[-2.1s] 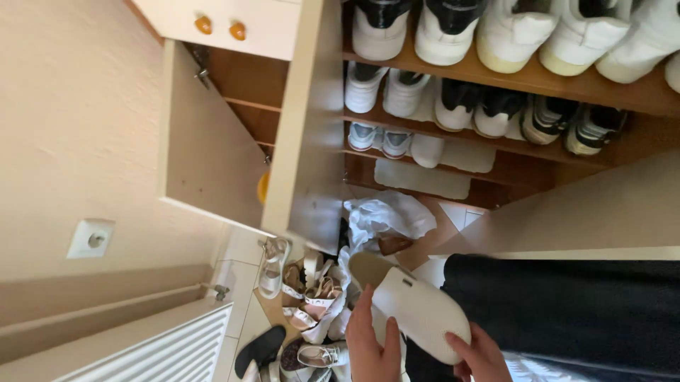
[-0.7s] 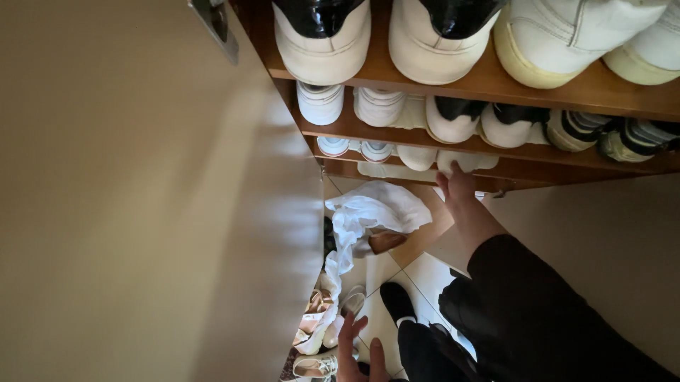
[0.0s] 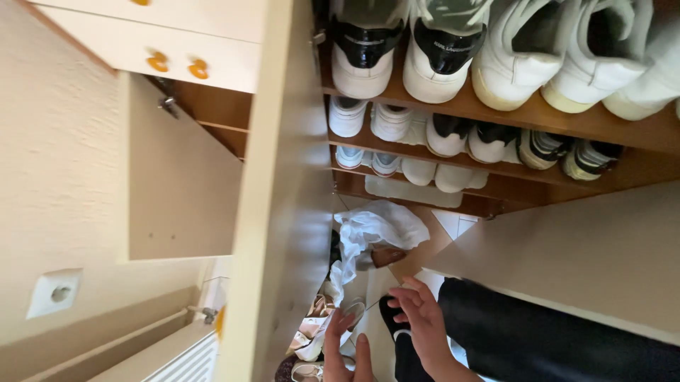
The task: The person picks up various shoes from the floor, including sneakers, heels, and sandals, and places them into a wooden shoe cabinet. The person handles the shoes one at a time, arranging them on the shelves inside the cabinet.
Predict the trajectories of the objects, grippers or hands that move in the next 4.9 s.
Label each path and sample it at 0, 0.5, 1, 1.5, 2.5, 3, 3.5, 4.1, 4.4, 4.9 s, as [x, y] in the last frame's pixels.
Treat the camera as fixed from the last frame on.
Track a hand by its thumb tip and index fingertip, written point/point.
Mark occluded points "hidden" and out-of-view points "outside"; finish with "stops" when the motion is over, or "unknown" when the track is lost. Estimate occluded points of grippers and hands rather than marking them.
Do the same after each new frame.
left hand: [361, 338]/[340, 311] outside outside outside outside outside outside outside outside outside
right hand: [405, 296]/[404, 280] outside/[375, 381] outside outside outside outside outside outside outside outside

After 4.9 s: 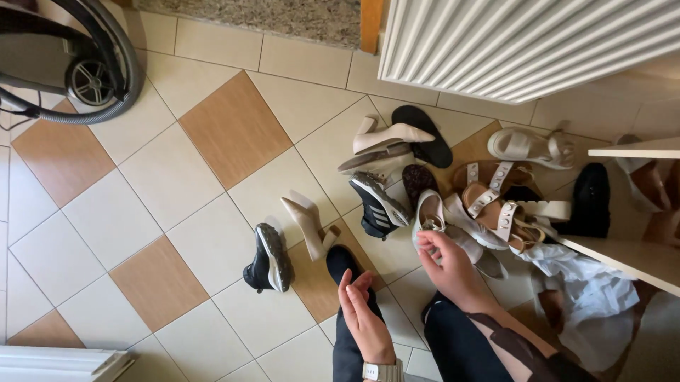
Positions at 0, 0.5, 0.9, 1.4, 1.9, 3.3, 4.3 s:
black sneaker with white stripes: [378, 206] [380, 214] [381, 221] [410, 238] [454, 273] [548, 361] outside
left hand: [348, 290]/[350, 271] [320, 256]/[324, 243] [315, 253]/[318, 241] [382, 259]/[355, 235] [480, 276]/[456, 286] outside outside
right hand: [421, 250]/[417, 236] [362, 203]/[370, 180] [363, 204]/[374, 188] [442, 245]/[457, 231] [551, 321]/[563, 288] outside outside

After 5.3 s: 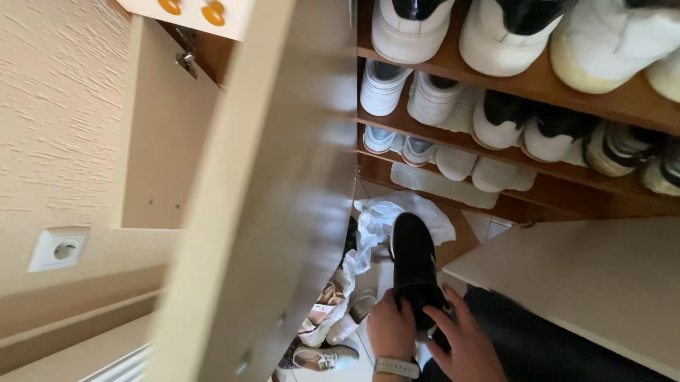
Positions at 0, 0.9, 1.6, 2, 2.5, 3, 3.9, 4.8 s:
black sneaker with white stripes: [414, 265] [409, 181] [389, 169] [396, 156] [396, 156] [396, 156] [396, 156] hidden
left hand: [401, 300]/[398, 299] [382, 297]/[373, 282] [372, 299]/[365, 284] [375, 304]/[368, 289] [355, 343]/[347, 320] outside/[316, 352] unknown
right hand: [428, 340]/[423, 308] [403, 203]/[410, 197] [391, 172]/[397, 169] [397, 218]/[399, 217] [421, 283]/[421, 279] [440, 318]/[435, 315] unknown

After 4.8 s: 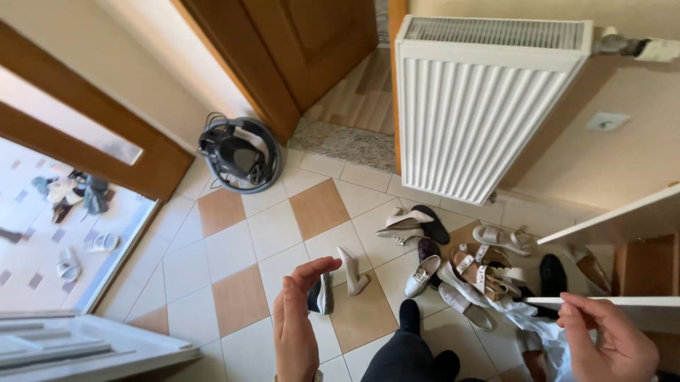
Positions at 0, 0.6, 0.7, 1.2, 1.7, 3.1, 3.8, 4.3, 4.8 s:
black sneaker with white stripes: [320, 294] [320, 294] [320, 294] [320, 294] [320, 294] [302, 285] [311, 278] [324, 281] [331, 326]
left hand: [285, 278]/[333, 262] [156, 356]/[208, 324] [148, 368]/[198, 336] outside/[213, 359] [275, 367]/[293, 352] [273, 320]/[279, 314] [306, 290]/[298, 279] [320, 294]/[319, 267] [320, 346]/[332, 279]
right hand: [566, 300]/[565, 294] [425, 281]/[423, 275] [400, 284]/[398, 279] [322, 315]/[318, 312] [317, 331]/[318, 333] [324, 303]/[321, 303] [332, 327]/[328, 322] [334, 325]/[329, 314] outside/[330, 369]

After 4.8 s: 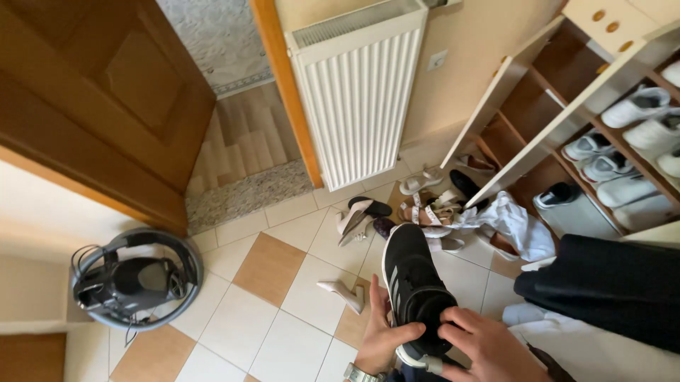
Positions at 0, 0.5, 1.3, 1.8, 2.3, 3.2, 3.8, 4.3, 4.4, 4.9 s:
black sneaker with white stripes: [415, 297] [498, 282] [596, 240] [577, 207] [545, 196] [559, 188] [562, 182] stops
left hand: [421, 324]/[372, 275] [507, 319]/[460, 257] [603, 238]/[570, 221] [582, 203]/[556, 200] [536, 189]/[523, 192] [525, 201]/[523, 200] [513, 206]/[511, 204] [502, 213]/[501, 211] stops
right hand: [442, 367]/[442, 336] [517, 355]/[519, 339] [597, 279]/[601, 258] [575, 234]/[574, 224] [539, 210]/[543, 206] [547, 181]/[549, 174] [534, 195]/[536, 187] [509, 213]/[507, 210] [509, 213]/[506, 211] [500, 217]/[499, 209]

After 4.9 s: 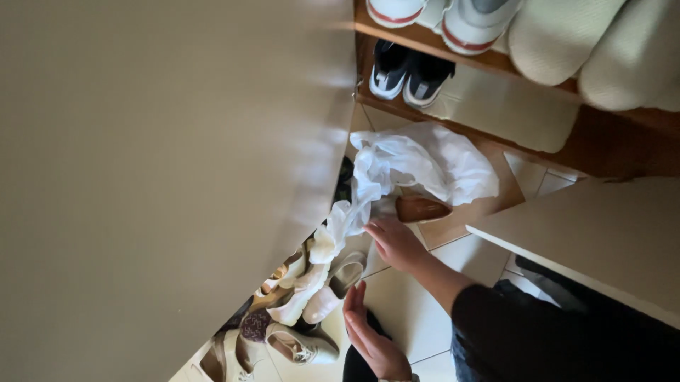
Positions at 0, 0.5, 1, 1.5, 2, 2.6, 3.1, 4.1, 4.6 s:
black leather lace-up shoe: [258, 247] [258, 247] [347, 191] [355, 208] [378, 243] [383, 259] [381, 244] hidden hidden
cream cabinet door with orange knob: [181, 170] [181, 170] [181, 170] [181, 170] [276, 119] [217, 119] hidden hidden hidden
crumpled white wrapping paper: [360, 202] [360, 202] [379, 255] [359, 261] [381, 301] [418, 331] [371, 306] hidden hidden
left hand: [348, 319]/[353, 293] [341, 331]/[349, 300] [330, 338]/[337, 309] [338, 340]/[343, 311] [358, 286]/[344, 297] [269, 259]/[257, 255] [301, 285]/[284, 263] outside/[228, 219] [350, 376]/[339, 181]
right hand: [376, 239]/[364, 229] [372, 241]/[361, 230] [356, 224]/[342, 214] [354, 243]/[352, 232] [374, 303]/[375, 293] [389, 329]/[402, 314] [382, 294]/[389, 286] outside outside

